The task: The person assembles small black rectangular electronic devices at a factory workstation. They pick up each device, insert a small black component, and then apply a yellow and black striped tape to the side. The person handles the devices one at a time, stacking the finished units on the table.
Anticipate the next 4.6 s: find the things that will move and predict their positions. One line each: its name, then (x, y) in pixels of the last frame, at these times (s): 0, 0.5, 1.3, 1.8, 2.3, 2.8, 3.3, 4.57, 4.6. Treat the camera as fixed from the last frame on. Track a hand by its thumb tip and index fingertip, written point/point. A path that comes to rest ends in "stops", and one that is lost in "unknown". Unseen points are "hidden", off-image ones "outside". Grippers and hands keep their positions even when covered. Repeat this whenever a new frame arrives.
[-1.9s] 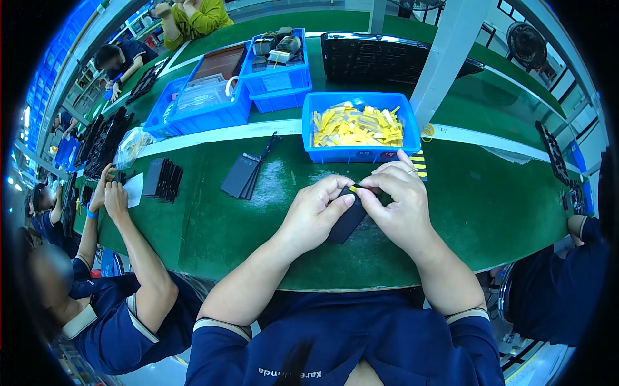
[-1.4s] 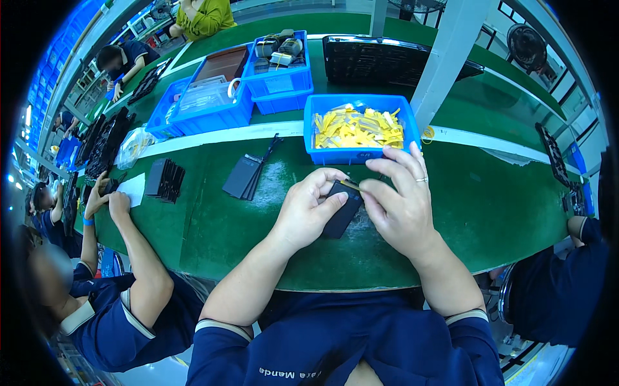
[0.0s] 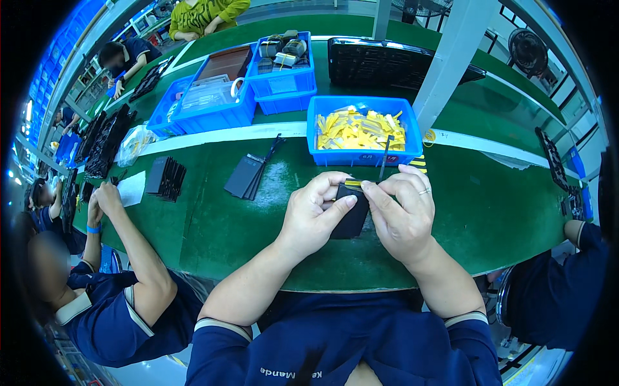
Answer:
black rectangular device with flex cable: (350, 212) (352, 210) (244, 176) stops
stack of black rectangular devices: hidden hidden hidden hidden hidden (571, 208) (567, 200) (421, 244) (411, 246)
left hand: (352, 199)/(349, 181) (355, 204)/(353, 186) (285, 152)/(282, 142) (329, 189)/(334, 181) (315, 177)/(318, 171) (366, 296)/(387, 270) (337, 288)/(345, 275) (409, 239)/(410, 227) (400, 236)/(404, 230)
right hand: (373, 198)/(368, 187) (373, 195)/(377, 189) (359, 201)/(364, 200) (354, 199)/(357, 197) (411, 197)/(410, 196) (538, 204)/(540, 204) (560, 200)/(569, 208) (427, 241)/(401, 230) (413, 244)/(384, 234)

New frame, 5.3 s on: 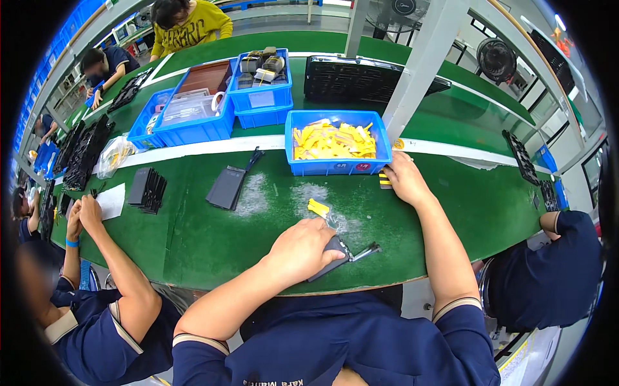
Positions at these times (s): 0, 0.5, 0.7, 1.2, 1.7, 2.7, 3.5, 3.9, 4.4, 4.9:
black rectangular device with flex cable: hidden (322, 256) (322, 256) (322, 256) (322, 256) (328, 214) (326, 214) (324, 206) (326, 197) (327, 201)
yellow and black striped tape sheet: (386, 179) (386, 182) (362, 185) (364, 177) (377, 169) (351, 193) (353, 211) (338, 207) (337, 217) (351, 220)
left hand: (340, 254)/(332, 231) (350, 208)/(346, 195) (342, 199)/(337, 189) (331, 194)/(327, 183) (327, 206)/(313, 194) (335, 208)/(335, 194) (337, 208)/(334, 193) (318, 198)/(327, 183) (328, 194)/(328, 178) (328, 199)/(328, 178)
right hand: (386, 171)/(383, 158) (389, 181)/(386, 164) (356, 184)/(354, 162) (350, 178)/(350, 168) (360, 173)/(361, 165) (347, 196)/(346, 187) (348, 202)/(349, 191) (354, 195)/(352, 186) (347, 204)/(344, 197) (353, 202)/(353, 190)

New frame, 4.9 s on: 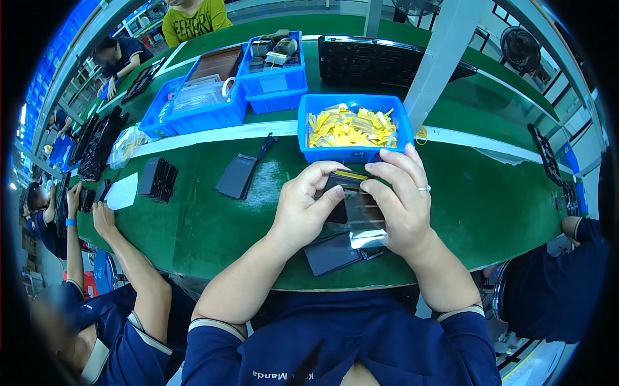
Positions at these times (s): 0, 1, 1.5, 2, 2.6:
black rectangular device with flex cable: (340, 196) (342, 199) (244, 170) (237, 175) (237, 175)
yellow and black striped tape sheet: (366, 217) (366, 202) (369, 198) (365, 183) (382, 172)
left hand: (343, 191)/(344, 169) (349, 194)/(347, 177) (240, 143)/(236, 139) (341, 186)/(344, 174) (352, 259)/(343, 228)
right hand: (369, 196)/(369, 184) (373, 190)/(372, 182) (360, 200)/(366, 189) (359, 187)/(362, 178) (373, 174)/(375, 162)

